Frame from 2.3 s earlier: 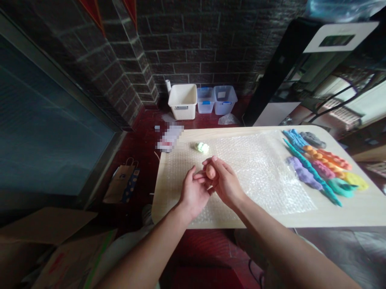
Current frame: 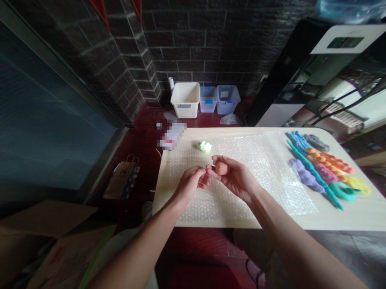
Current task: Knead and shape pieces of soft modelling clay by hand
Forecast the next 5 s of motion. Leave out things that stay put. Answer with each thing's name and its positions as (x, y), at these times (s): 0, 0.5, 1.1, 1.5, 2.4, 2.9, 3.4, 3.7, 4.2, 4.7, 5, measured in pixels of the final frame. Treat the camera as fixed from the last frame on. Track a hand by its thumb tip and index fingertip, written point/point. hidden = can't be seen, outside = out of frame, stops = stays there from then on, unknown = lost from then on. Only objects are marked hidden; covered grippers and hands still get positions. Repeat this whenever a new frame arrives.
peach-orange clay ball: (221, 168) (224, 169) (228, 170) (226, 171) hidden hidden hidden (194, 179) stops
right hand: (221, 158)/(216, 159) (225, 154)/(233, 170) (219, 163)/(223, 162) (222, 153)/(219, 164) (202, 180)/(196, 163) unknown

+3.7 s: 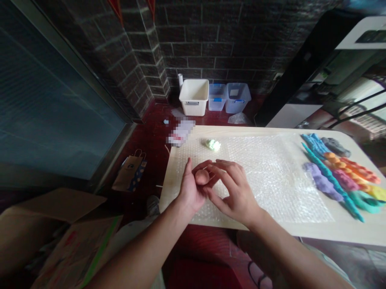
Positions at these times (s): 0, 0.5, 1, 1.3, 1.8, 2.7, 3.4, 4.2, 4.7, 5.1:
left hand: (193, 158)/(209, 164) (202, 158)/(210, 172) (201, 160)/(207, 174) (203, 161)/(207, 175) (201, 160)/(206, 174) (201, 158)/(207, 172) (200, 158)/(207, 172) (205, 160)/(214, 172) (204, 162)/(212, 169) (202, 164)/(209, 169)
right hand: (207, 187)/(206, 168) (211, 187)/(205, 176) (207, 190)/(204, 180) (205, 190)/(202, 180) (208, 192)/(203, 180) (209, 193)/(202, 172) (208, 194)/(202, 174) (224, 186)/(218, 171) (215, 194)/(209, 174) (212, 195)/(207, 174)

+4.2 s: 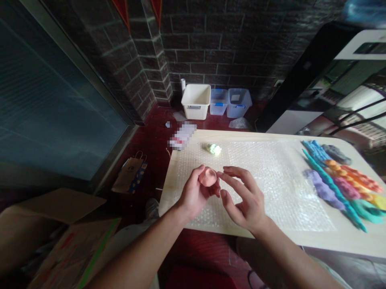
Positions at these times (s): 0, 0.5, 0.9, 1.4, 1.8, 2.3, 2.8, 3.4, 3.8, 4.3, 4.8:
peach-orange clay ball: (208, 177) (208, 177) (207, 177) (207, 176) (206, 176) (206, 176) (203, 177) (203, 179) (203, 180) (204, 175) (221, 180)
left hand: (206, 164)/(215, 176) (205, 167)/(213, 174) (203, 168)/(210, 174) (202, 170)/(209, 172) (202, 169)/(208, 172) (202, 164)/(209, 171) (200, 164)/(207, 172) (201, 165)/(209, 176) (204, 167)/(209, 176) (201, 161)/(207, 168) (227, 185)/(225, 177)
right hand: (225, 191)/(219, 176) (215, 199)/(210, 179) (213, 200)/(207, 179) (213, 200)/(208, 178) (210, 201)/(206, 181) (218, 197)/(212, 178) (215, 200)/(208, 181) (210, 203)/(205, 185) (210, 203)/(205, 185) (220, 194)/(215, 179) (223, 192)/(223, 166)

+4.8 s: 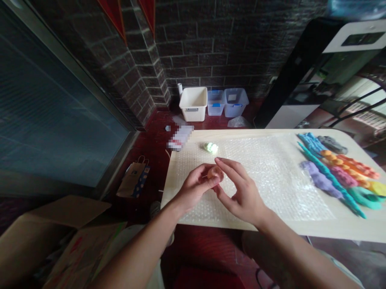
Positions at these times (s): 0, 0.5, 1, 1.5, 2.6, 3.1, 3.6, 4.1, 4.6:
left hand: (221, 179)/(220, 172) (205, 174)/(210, 173) (206, 235)/(207, 233) (232, 264)/(237, 257) outside (191, 238)/(216, 247) unknown
right hand: (218, 186)/(215, 160) (245, 160)/(246, 175) (235, 163)/(240, 179) (222, 278)/(213, 234) outside (217, 273)/(208, 246) (201, 216)/(199, 177) (222, 170)/(215, 161) (196, 180)/(190, 172)

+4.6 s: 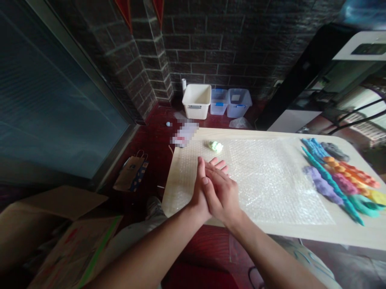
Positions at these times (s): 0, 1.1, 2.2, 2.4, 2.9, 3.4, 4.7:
right hand: (203, 178)/(197, 169) (213, 180)/(210, 160) (196, 196)/(195, 164) (226, 170)/(220, 157) (209, 182)/(207, 177) (206, 181)/(205, 174) (209, 187)/(204, 173)

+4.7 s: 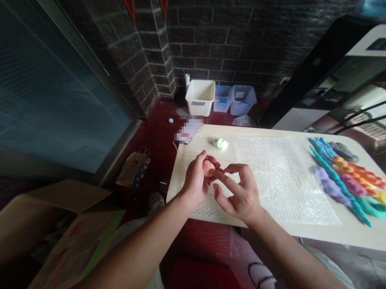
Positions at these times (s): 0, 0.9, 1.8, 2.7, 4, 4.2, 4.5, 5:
peach-orange clay ball: (208, 169) (208, 170) (208, 169) (207, 171) (209, 176) (209, 177) (209, 178) (213, 179)
left hand: (209, 149)/(213, 162) (211, 150)/(212, 162) (207, 149)/(209, 159) (209, 152)/(209, 164) (211, 167)/(212, 169) (212, 168)/(212, 170) (213, 168)/(213, 172) (215, 168)/(219, 169)
right hand: (216, 185)/(212, 171) (212, 185)/(209, 173) (220, 185)/(215, 172) (215, 188)/(209, 175) (222, 185)/(211, 177) (221, 186)/(210, 177) (220, 186)/(210, 179) (229, 179)/(218, 179)

